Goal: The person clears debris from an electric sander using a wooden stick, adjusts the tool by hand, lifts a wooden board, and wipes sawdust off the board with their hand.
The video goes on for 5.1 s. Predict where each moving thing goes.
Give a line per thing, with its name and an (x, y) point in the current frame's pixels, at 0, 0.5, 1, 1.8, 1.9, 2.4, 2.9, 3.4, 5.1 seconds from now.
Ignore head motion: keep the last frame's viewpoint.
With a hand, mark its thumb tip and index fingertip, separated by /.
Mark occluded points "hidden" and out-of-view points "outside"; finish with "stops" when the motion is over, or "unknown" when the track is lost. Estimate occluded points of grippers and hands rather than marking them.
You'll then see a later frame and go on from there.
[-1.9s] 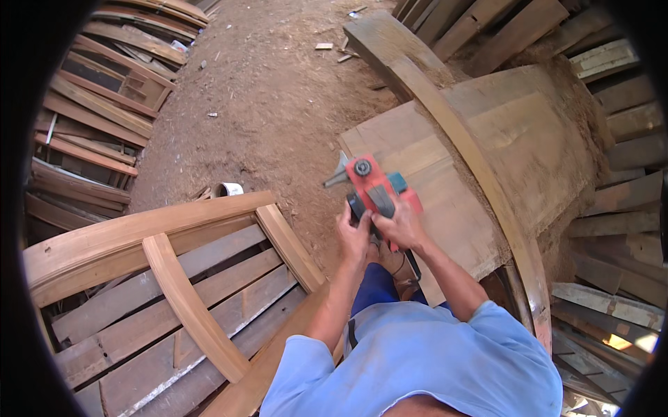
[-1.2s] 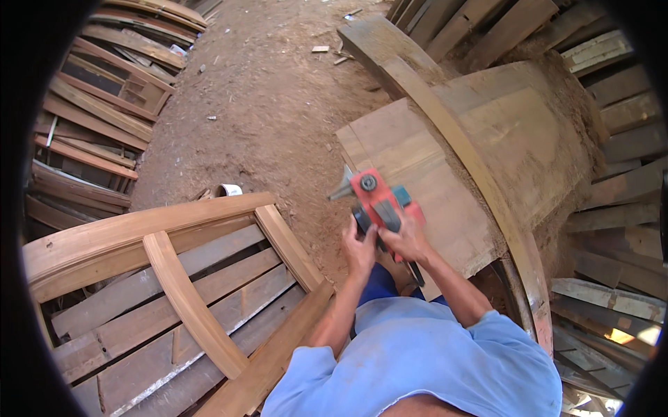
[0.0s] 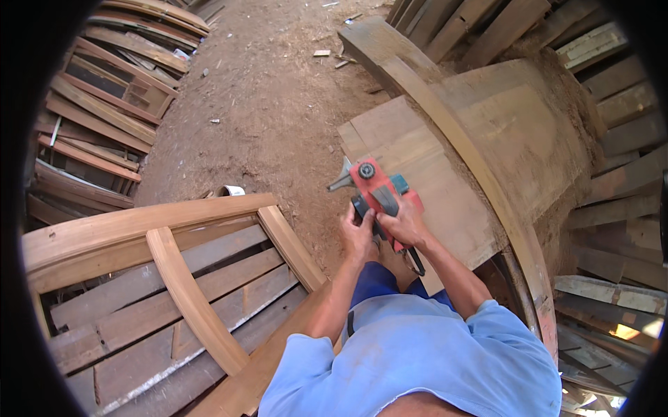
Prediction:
red electric planer: (381, 198) (390, 216) (346, 138) (401, 236) (391, 218) (359, 161) (419, 270) (394, 218) (348, 145)
left hand: (369, 210)/(362, 201) (380, 230)/(370, 219) (336, 145)/(331, 143) (393, 250)/(375, 238) (384, 231)/(369, 221) (346, 168)/(343, 165) (411, 283)/(393, 268) (384, 228)/(377, 217) (337, 153)/(333, 150)
right hand: (380, 213)/(382, 203) (390, 235)/(392, 225) (338, 144)/(343, 140) (400, 259)/(402, 249) (391, 238)/(393, 228) (352, 172)/(359, 168) (420, 296)/(419, 284) (392, 235)/(396, 225) (339, 154)/(348, 151)

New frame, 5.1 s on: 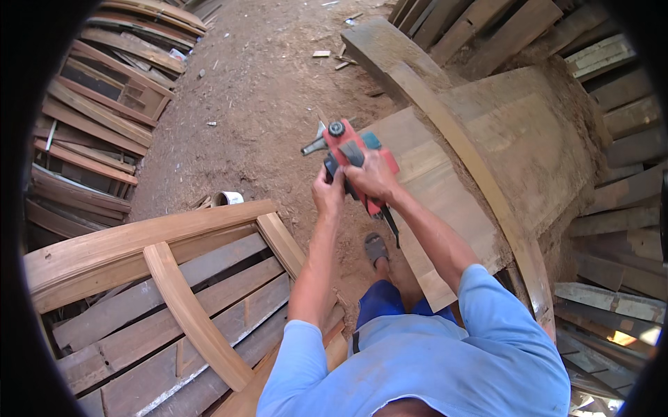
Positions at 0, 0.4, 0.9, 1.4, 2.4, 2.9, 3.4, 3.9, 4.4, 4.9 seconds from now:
red electric planer: (354, 157) (376, 190) (400, 236) (347, 144) (399, 240) (365, 174) (415, 272) (416, 274) (372, 185) (407, 250)
left hand: (342, 166)/(337, 161) (364, 201)/(359, 193) (388, 251)/(380, 238) (334, 154)/(331, 152) (391, 254)/(379, 240) (355, 182)/(350, 175) (404, 286)/(393, 273) (407, 287)/(396, 273) (361, 195)/(355, 186) (396, 262)/(389, 250)
right hand: (345, 169)/(354, 164) (372, 208)/(375, 198) (397, 261)/(401, 251) (339, 154)/(345, 151) (399, 263)/(399, 249) (359, 187)/(365, 182) (415, 298)/(416, 283) (415, 299)/(418, 289) (363, 204)/(370, 198) (403, 272)/(405, 259)

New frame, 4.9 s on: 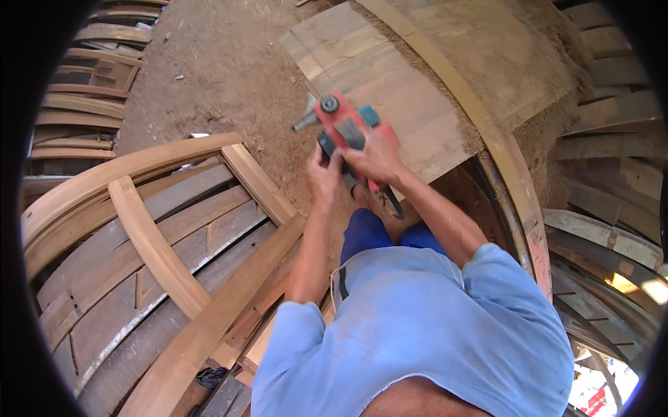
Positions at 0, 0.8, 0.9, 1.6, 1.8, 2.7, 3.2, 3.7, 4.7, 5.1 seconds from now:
red electric planer: (350, 131) (363, 153) (353, 139) (330, 103) (368, 162) (323, 91) (331, 103) (390, 199) (310, 84) (344, 192)
left hand: (340, 148)/(333, 137) (355, 170)/(346, 159) (344, 154)/(337, 145) (318, 114)/(315, 110) (358, 179)/(351, 168) (311, 103)/(308, 100) (322, 117)/(316, 114) (381, 216)/(363, 201) (297, 98)/(295, 94) (334, 224)/(331, 217)
right hand: (344, 152)/(347, 141) (360, 176)/(365, 168) (348, 158)/(354, 151) (320, 117)/(327, 112) (365, 185)/(366, 175) (312, 103)/(322, 102) (322, 120)/(332, 114) (389, 224)/(392, 212) (298, 95)/(305, 89) (347, 222)/(341, 203)

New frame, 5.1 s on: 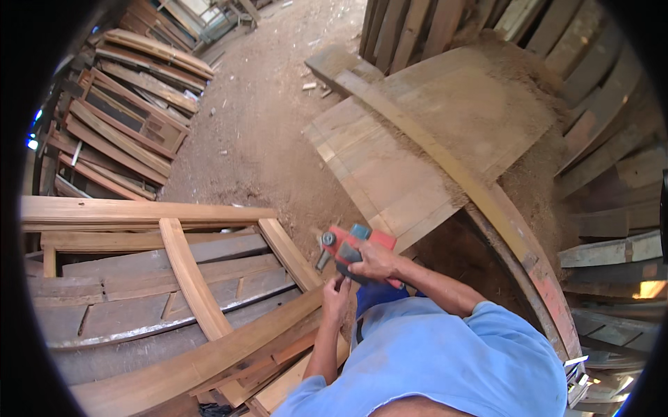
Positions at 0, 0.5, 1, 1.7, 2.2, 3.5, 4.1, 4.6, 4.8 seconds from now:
red electric planer: (355, 250) (399, 293) (413, 290) (406, 294) (417, 312) (416, 314) (422, 306) (443, 299) (445, 302)
thin wooden stick: hidden hidden hidden hidden hidden (456, 305) (513, 286) (506, 332) (491, 328)
left hand: (348, 278)/(346, 274) (378, 299)/(393, 296) (385, 269)/(401, 273) (410, 270)/(412, 276) (409, 296)/(408, 299) (407, 317)/(405, 311) (406, 311)/(404, 307) (406, 311)/(405, 316) (412, 311)/(410, 315)
right hand: (354, 269)/(351, 256) (379, 307)/(381, 293) (384, 285)/(387, 282) (444, 301)/(442, 293) (485, 354)/(482, 353) (455, 295)/(452, 293) (499, 290)/(496, 284) (489, 324)/(486, 316) (475, 320)/(474, 310)

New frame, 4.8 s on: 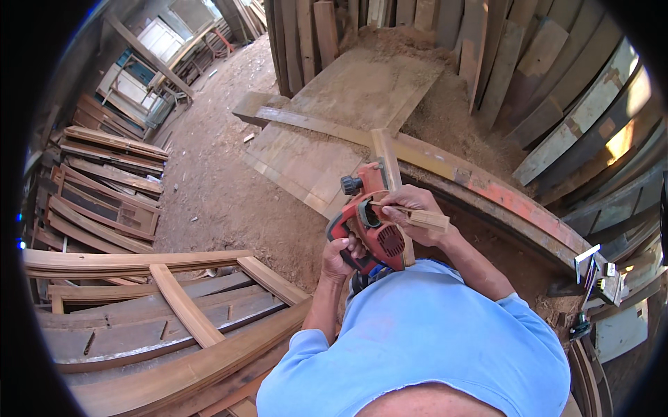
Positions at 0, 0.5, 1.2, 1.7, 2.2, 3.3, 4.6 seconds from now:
red electric planer: (372, 222) (376, 223) (377, 220) (375, 220) (379, 218) (375, 222) (396, 248)
thin wooden stick: (411, 214) (425, 178) (400, 190) (430, 182) (402, 189) (414, 175) (540, 247)
left hand: (344, 239)/(347, 246) (349, 237)/(351, 245) (350, 232)/(352, 241) (348, 233)/(351, 242) (351, 230)/(354, 238) (348, 233)/(352, 241) (377, 239)/(375, 240)
right hand: (385, 209)/(384, 204) (401, 189)/(403, 193) (376, 196)/(379, 197) (409, 182)/(409, 188) (384, 191)/(385, 194) (391, 187)/(391, 190) (535, 243)/(529, 250)

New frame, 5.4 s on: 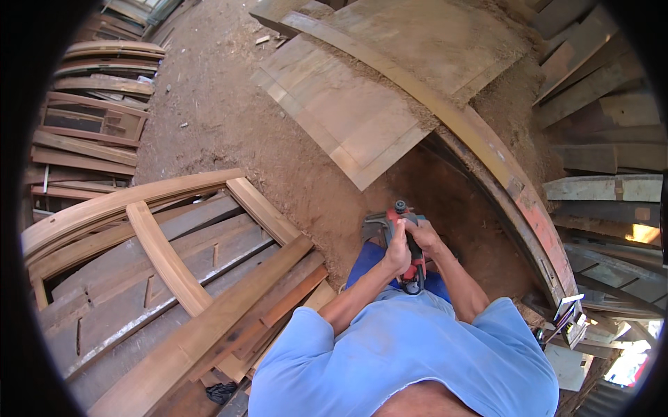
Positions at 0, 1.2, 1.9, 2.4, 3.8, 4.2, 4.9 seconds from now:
red electric planer: (405, 238) (440, 232) (381, 186) (370, 191) (336, 155) (355, 180) (298, 114)
left hand: (397, 221)/(416, 215) (380, 191)/(363, 165) (320, 217)/(310, 212) (370, 213)/(349, 204) (331, 169)/(327, 164) (350, 195)/(340, 188) (291, 126)/(291, 125)
right hand: (402, 219)/(399, 221) (430, 241)/(434, 228) (386, 204)/(383, 197) (369, 205)/(370, 202) (329, 163)/(340, 168) (348, 194)/(360, 195) (287, 114)/(298, 123)

